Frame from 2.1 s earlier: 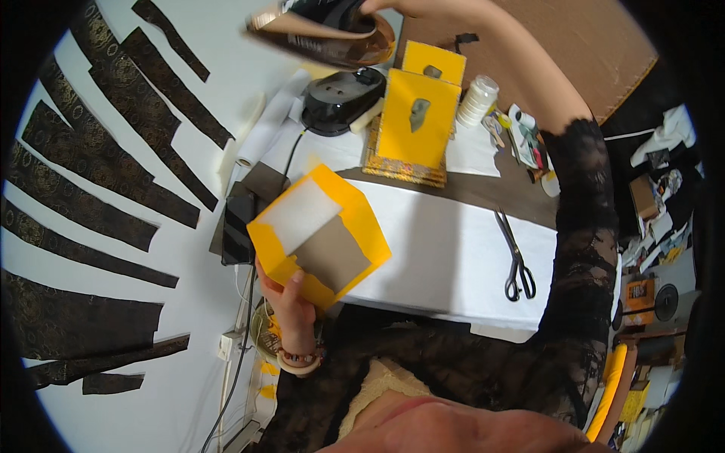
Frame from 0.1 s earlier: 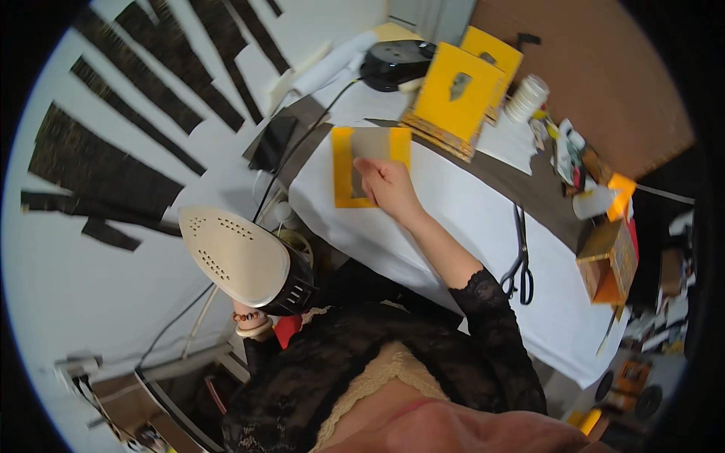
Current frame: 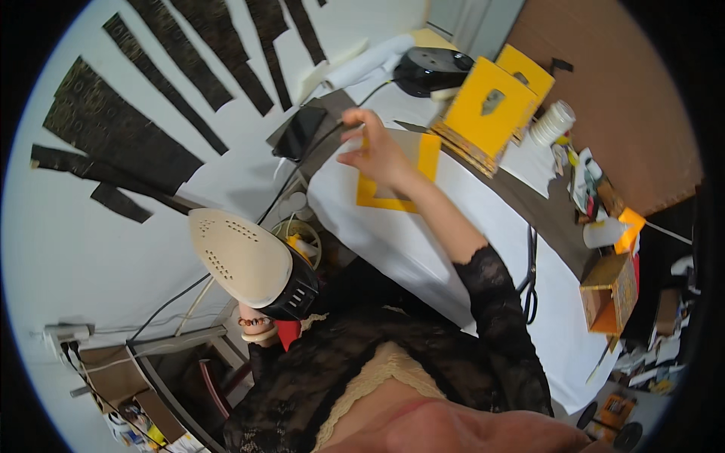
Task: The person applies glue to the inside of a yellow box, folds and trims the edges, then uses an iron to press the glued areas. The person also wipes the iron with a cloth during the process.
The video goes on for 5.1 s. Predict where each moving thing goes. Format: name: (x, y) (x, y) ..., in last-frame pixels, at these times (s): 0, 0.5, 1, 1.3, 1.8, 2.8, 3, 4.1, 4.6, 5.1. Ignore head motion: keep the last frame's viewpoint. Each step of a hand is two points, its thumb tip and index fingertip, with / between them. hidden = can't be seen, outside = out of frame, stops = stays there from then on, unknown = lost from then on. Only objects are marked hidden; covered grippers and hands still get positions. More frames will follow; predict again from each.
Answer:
black steam iron with beige soleplate: (252, 264) (260, 233) (282, 216) (258, 219) (243, 208) (254, 227) (232, 205) (244, 208) (224, 201) (248, 218)
white cloth strip: (326, 68) (326, 68) (205, 155) (229, 189) (208, 185) (192, 155) (208, 188) (194, 158) (239, 205) (174, 160)
left hand: (264, 270)/(261, 253) (258, 252)/(258, 239) (255, 189)/(251, 172) (233, 196)/(229, 182) (221, 190)/(218, 178) (227, 194)/(226, 185) (222, 190)/(222, 181) (213, 187)/(213, 181) (206, 193)/(206, 187) (226, 195)/(227, 189)
right hand: (340, 143)/(342, 128) (326, 72)/(321, 65) (253, 141)/(214, 137) (268, 184)/(234, 180) (228, 215)/(191, 217) (220, 196)/(192, 198) (226, 216)/(197, 224) (226, 185)/(198, 182) (258, 240)/(229, 237) (217, 161)/(186, 160)

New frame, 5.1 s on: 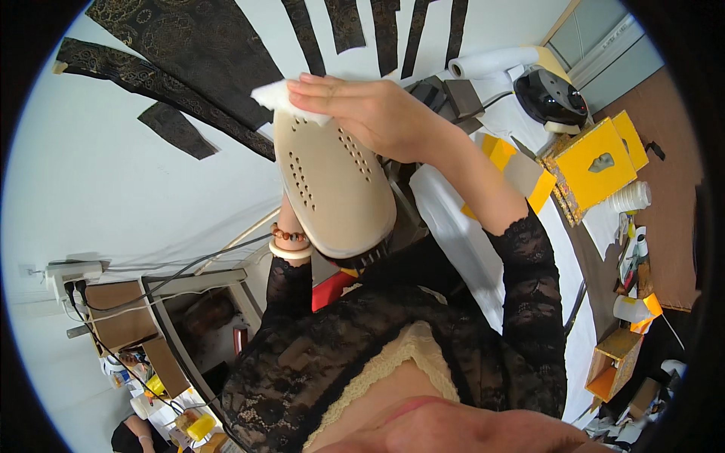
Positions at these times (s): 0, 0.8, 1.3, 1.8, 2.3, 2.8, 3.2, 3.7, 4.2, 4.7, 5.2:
black steam iron with beige soleplate: (334, 183) (312, 152) (330, 149) (346, 175) (301, 166) (312, 167) (303, 161) (302, 173) (368, 146) (545, 34) (553, 74)
white cloth strip: (291, 100) (350, 184) (352, 173) (311, 102) (373, 213) (314, 149) (387, 190) (429, 101) (452, 106) stops
left hand: (314, 150)/(316, 144) (284, 136)/(286, 131) (299, 133)/(304, 119) (320, 138)/(319, 123) (287, 174)/(292, 162) (294, 149)/(302, 138) (275, 160)/(288, 151) (273, 170)/(280, 156) (439, 87)/(428, 72) (454, 76)/(451, 59) (461, 143)/(465, 134)
right hand: (344, 118)/(301, 102) (363, 220)/(330, 205) (351, 210)/(314, 198) (351, 123)/(313, 99) (406, 228)/(374, 210) (355, 175)/(314, 157) (412, 196)/(387, 181) (468, 76)/(467, 73) (443, 135)/(426, 123) (576, 28)/(574, 19) (569, 67)/(575, 57)

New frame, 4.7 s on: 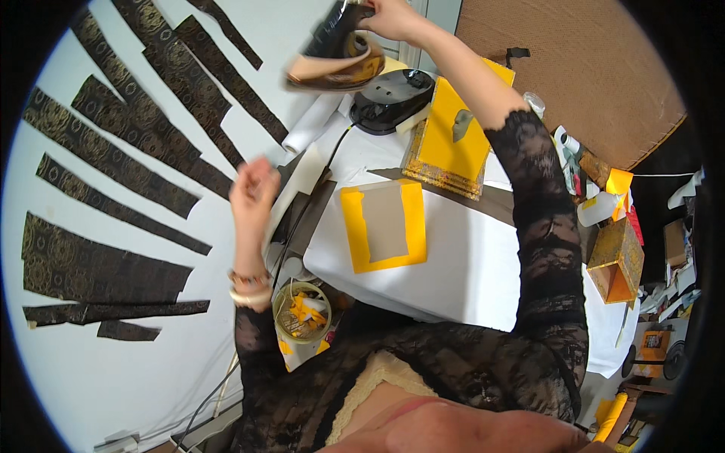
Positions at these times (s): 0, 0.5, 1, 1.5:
black steam iron with beige soleplate: (336, 54) (389, 71) (407, 74) (407, 74)
left hand: (276, 171)/(267, 157) (319, 220)/(318, 209) (328, 217)/(320, 200) (355, 207)/(340, 182)
right hand: (352, 25)/(347, 17) (396, 53)/(396, 39) (456, 39)/(452, 36) (618, 277)/(644, 277)

